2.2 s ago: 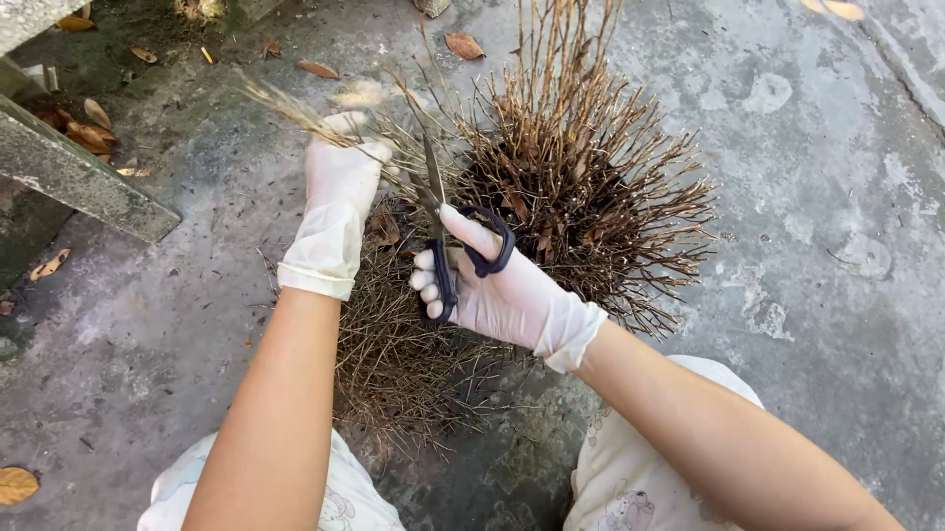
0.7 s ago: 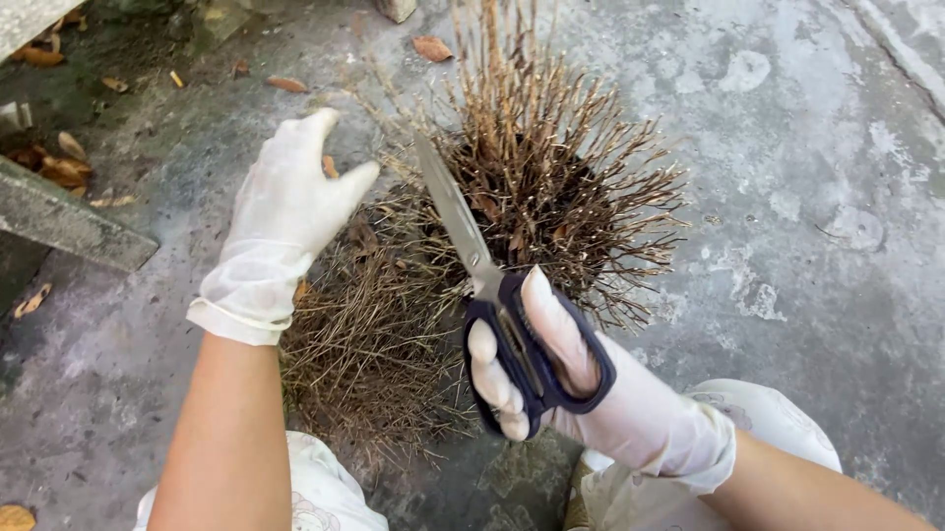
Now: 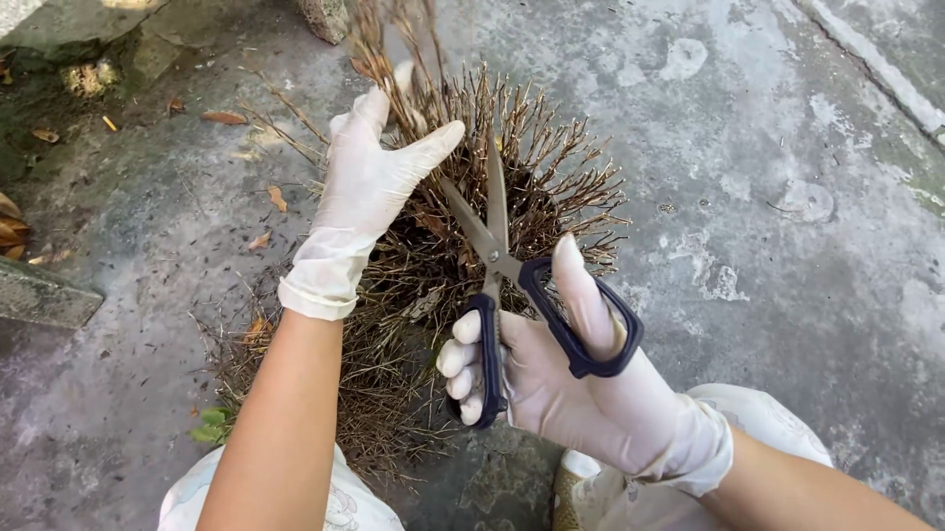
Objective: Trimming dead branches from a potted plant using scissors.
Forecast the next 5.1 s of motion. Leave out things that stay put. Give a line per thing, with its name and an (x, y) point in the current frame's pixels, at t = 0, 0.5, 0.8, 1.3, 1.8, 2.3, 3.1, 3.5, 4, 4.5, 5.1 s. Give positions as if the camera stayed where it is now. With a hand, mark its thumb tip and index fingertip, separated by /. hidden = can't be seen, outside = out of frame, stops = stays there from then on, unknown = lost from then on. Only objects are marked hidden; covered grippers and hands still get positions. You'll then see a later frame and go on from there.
scissors with dark blue handles: (505, 273) (469, 249) (453, 261) (436, 227) (456, 256) (437, 260) (454, 202) (420, 231) (388, 223) (363, 206) (394, 236)
thick bunch of dry twigs: (396, 81) (301, 112) (295, 110) (297, 120) (282, 136) (284, 125) (269, 177) hidden hidden hidden hidden
small bunch of thin twigs: hidden hidden hidden hidden hidden (307, 103) (307, 103) (307, 103) (306, 97) (290, 99) (270, 130)
left hand: (459, 138)/(390, 59) (369, 122)/(360, 106) (360, 118)/(356, 119) (375, 136)/(371, 135) (335, 129)/(337, 132) (348, 135)/(344, 129) (303, 208)/(300, 226) (310, 181)/(253, 161) (338, 112)/(304, 92) (342, 129)/(332, 125) (301, 153)/(289, 139)
right hand: (575, 243)/(460, 337) (501, 238)/(446, 299) (512, 222)/(431, 322) (433, 225)/(433, 270) (444, 265)/(473, 297) (463, 227)/(414, 320) (450, 205)/(450, 245) (459, 207)/(394, 290) (415, 183)/(342, 285) (369, 173)/(332, 244) (386, 230)/(390, 281)

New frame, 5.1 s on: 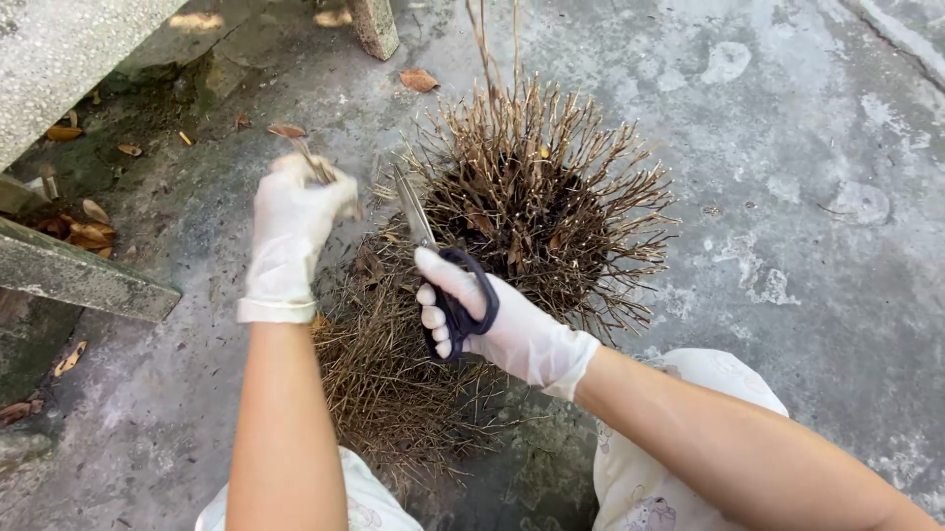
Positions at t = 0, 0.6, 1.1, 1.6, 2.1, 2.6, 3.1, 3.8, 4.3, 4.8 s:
scissors with dark blue handles: (431, 258) (620, 144) (599, 165) (579, 177) (557, 191) (760, 130) (681, 224) (646, 265) (629, 264) (681, 251)
potted plant with dry branches: (524, 207) (524, 207) (524, 207) (524, 207) (524, 207) (524, 207) (521, 208) (529, 211) (529, 210) (563, 213)
few long dry stems: (496, 49) (496, 49) (518, 38) (507, 80) (325, 97) hidden hidden hidden hidden hidden
left hand: (345, 178)/(334, 165) (459, 96)/(424, 69) (549, 53)/(528, 40) (537, 77)/(517, 80) (372, 90)/(377, 101) (325, 250)/(315, 233) (414, 239)/(426, 239) (424, 261)/(439, 259) (393, 274)/(405, 265) (433, 298)/(442, 322)
right hand: (423, 253)/(427, 302) (605, 185)/(588, 211) (580, 217)/(649, 191) (586, 206)/(620, 199) (561, 222)/(593, 208) (715, 141)/(718, 161) (666, 231)/(670, 241) (635, 280)/(636, 284) (608, 279)/(611, 277) (661, 261)/(653, 268)

